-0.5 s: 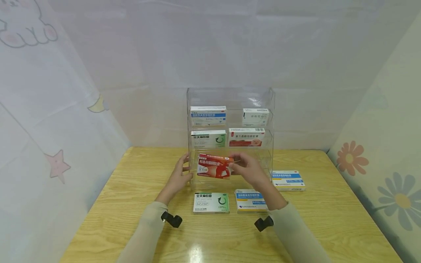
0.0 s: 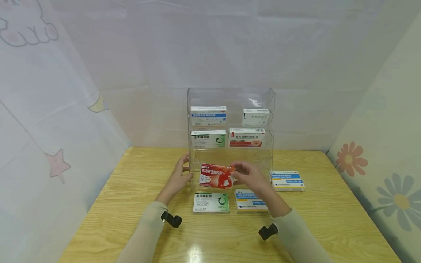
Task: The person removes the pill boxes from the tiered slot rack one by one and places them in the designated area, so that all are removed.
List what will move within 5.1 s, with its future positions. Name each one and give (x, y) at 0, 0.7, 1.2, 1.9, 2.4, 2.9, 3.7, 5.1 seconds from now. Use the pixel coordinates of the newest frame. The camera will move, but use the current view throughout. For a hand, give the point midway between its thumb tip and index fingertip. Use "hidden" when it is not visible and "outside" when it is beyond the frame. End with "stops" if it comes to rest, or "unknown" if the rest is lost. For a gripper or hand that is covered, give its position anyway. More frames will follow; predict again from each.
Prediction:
red pill box: (217, 176) (219, 187) (219, 195) (221, 204) (220, 213) (216, 225) (212, 228) (213, 228)
right hand: (225, 170) (227, 180) (226, 187) (228, 195) (227, 203) (223, 214) (220, 219) (231, 207)

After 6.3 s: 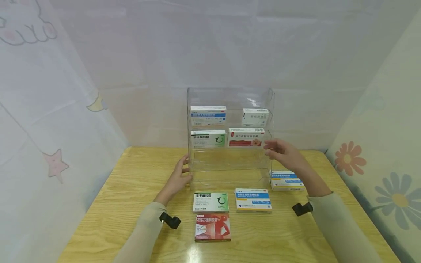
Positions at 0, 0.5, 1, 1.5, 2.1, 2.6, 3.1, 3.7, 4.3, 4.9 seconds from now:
white and red pill box: (246, 137) (246, 137) (246, 137) (246, 137) (246, 138) (247, 138) (248, 132) (252, 137) (250, 152) (251, 169)
right hand: (259, 148) (263, 136) (260, 131) (257, 129) (255, 131) (255, 132) (258, 127) (262, 130) (260, 147) (261, 162)

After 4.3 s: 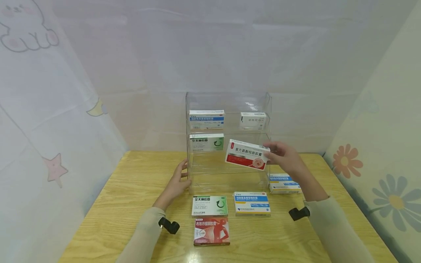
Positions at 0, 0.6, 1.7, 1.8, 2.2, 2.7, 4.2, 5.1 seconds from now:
white and red pill box: (247, 155) (249, 172) (253, 200) (254, 202) (255, 214) (256, 223) (258, 228) (258, 228)
right hand: (257, 150) (258, 165) (262, 189) (262, 192) (263, 202) (264, 211) (267, 216) (271, 206)

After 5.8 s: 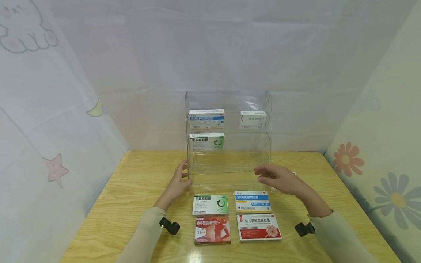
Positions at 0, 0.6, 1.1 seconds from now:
right hand: (251, 176) (233, 149) (222, 138)

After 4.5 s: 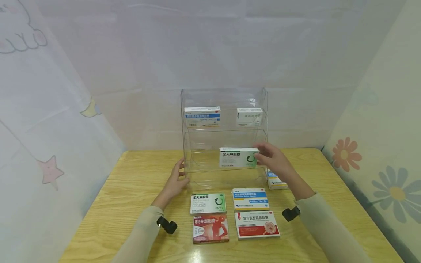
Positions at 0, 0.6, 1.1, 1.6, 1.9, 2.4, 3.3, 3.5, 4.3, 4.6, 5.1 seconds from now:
white and green pill box: (239, 157) (251, 168) (267, 181) (283, 187) (288, 189) (292, 194) (292, 197) stops
right hand: (248, 151) (260, 163) (275, 174) (291, 180) (296, 182) (298, 185) (298, 188) (298, 187) (296, 176) (284, 166) (263, 150)

